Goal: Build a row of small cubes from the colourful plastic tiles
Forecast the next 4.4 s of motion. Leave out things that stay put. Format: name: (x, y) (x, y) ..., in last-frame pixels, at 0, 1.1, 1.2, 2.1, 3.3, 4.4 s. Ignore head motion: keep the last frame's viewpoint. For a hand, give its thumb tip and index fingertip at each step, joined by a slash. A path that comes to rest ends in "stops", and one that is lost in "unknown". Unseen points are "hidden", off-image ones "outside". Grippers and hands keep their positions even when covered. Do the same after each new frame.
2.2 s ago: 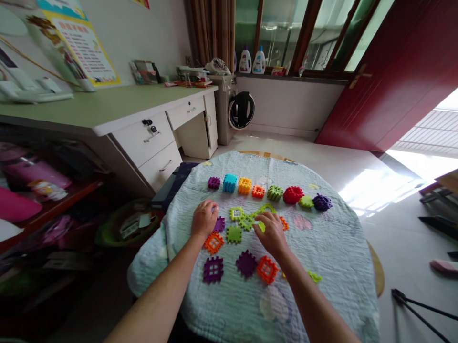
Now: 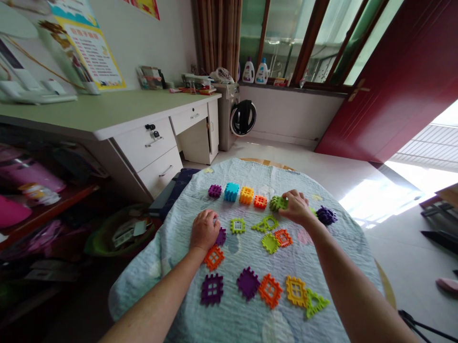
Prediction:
lime solid square tile: (270, 243) (270, 243) (270, 243) (270, 243) hidden (262, 250)
left hand: (216, 221)/(218, 219) (216, 220)/(218, 218) (216, 220)/(218, 219) (211, 212)/(215, 220) stops
right hand: (282, 210)/(281, 200) (299, 235)/(296, 231) (301, 243)/(299, 241) (303, 245)/(301, 241) (255, 241)/(250, 235) (262, 257)/(262, 245)

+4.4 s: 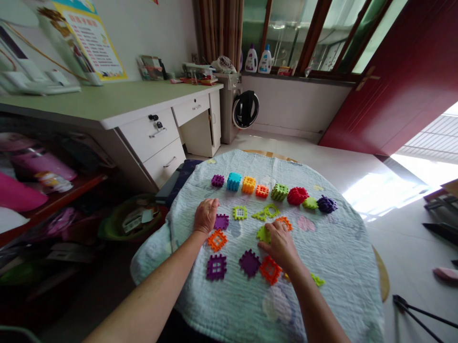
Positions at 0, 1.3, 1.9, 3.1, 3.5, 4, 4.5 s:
lime solid square tile: (263, 234) (239, 212) (258, 210) (313, 200) stops
right hand: (263, 241)/(264, 230) (242, 220)/(235, 206) (259, 218)/(255, 205) (317, 207)/(312, 196) (313, 207)/(308, 196) (315, 225)/(312, 225) (311, 231)/(306, 231)

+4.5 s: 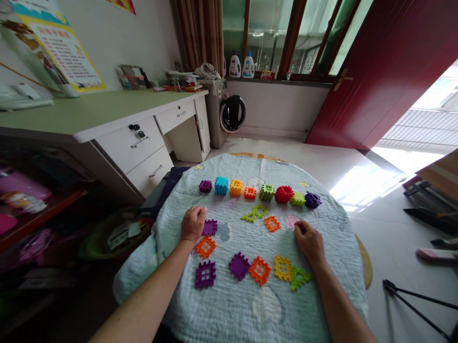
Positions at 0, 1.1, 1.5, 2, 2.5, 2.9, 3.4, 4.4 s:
green arch tile: (259, 212) (257, 213) (259, 226) (284, 243) (284, 242) (302, 197) (297, 198) (297, 198)
right hand: (297, 227)/(294, 227) (260, 223)/(258, 220) (266, 235)/(257, 223) (287, 237)/(289, 234) (289, 249)/(283, 238) (305, 203)/(300, 192) (299, 202)/(294, 193) (309, 283)/(303, 271)

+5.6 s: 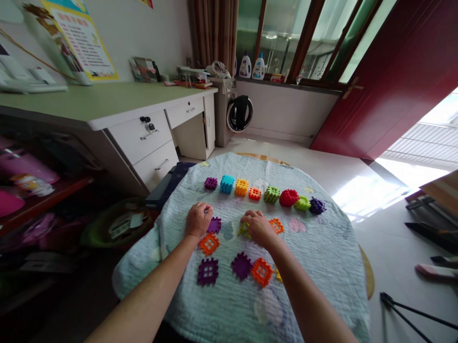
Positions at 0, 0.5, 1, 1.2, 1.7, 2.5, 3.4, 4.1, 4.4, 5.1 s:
green triangle tile: (244, 230) (249, 222) (250, 221) (255, 231) (255, 235) (308, 194) (303, 201) stops
green triangle tile: (245, 226) (255, 238) (255, 238) (255, 238) (255, 237) (308, 196) hidden hidden hidden hidden
right hand: (251, 227)/(240, 225) (259, 226)/(251, 222) (253, 226)/(250, 219) (259, 236)/(257, 229) (257, 241)/(253, 235) (307, 198)/(310, 194) (306, 211)/(305, 210) (280, 233)/(275, 224) (276, 232)/(273, 226) (282, 229)/(282, 221)

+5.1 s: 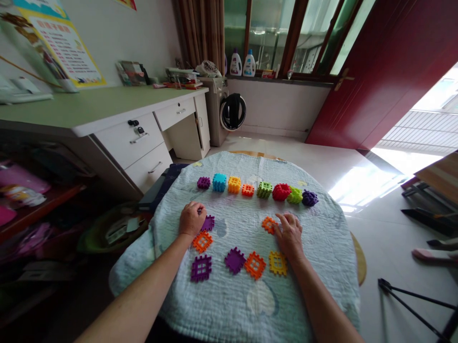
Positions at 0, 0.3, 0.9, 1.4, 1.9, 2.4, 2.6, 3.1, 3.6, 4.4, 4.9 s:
orange window square tile: (255, 265) (255, 265) (259, 242) (258, 241) (271, 223) (269, 223) (268, 222) (248, 185) stops
orange window square tile: (269, 225) (268, 224) (268, 224) (268, 224) (268, 224) (268, 225) (266, 223) (246, 186) (246, 188) hidden hidden
left hand: (203, 209)/(205, 212) (203, 209)/(204, 212) (203, 209)/(204, 212) (203, 209)/(204, 211) (203, 209)/(204, 211) (203, 209)/(204, 211) (203, 209)/(204, 211) (203, 209)/(205, 211) (203, 209)/(204, 211) (204, 208)/(205, 211) (205, 223)/(208, 215)
right hand: (275, 222)/(275, 215) (263, 242)/(264, 236) (260, 241)/(257, 239) (256, 247)/(257, 236) (267, 226)/(273, 220) (267, 228)/(272, 220) (265, 225)/(270, 219) (246, 193)/(250, 185) (248, 192)/(249, 186) (280, 224)/(281, 220) (279, 224)/(281, 219)

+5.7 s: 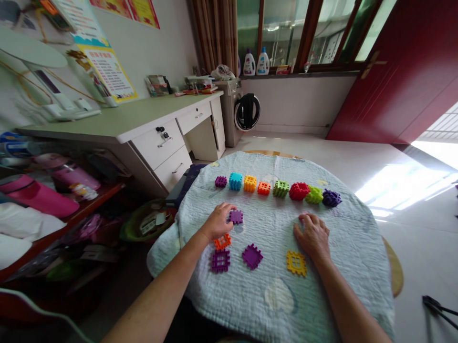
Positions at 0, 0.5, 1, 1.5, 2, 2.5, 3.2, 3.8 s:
orange window square tile: (223, 242) (226, 236) (230, 231) stops
purple solid square tile: (236, 217) (236, 217) (236, 217) (236, 217) (236, 217) (236, 217) (241, 217) (220, 179)
purple window square tile: (220, 260) (224, 257) (227, 254) (221, 228) (219, 220) (239, 216) (242, 216) (221, 179)
left hand: (229, 223)/(237, 212) (228, 269)/(229, 253) (227, 263)/(236, 250) (220, 218)/(228, 212) (221, 227)/(219, 214) (234, 224)/(241, 209) (238, 223)/(239, 217) (216, 184)/(220, 178)

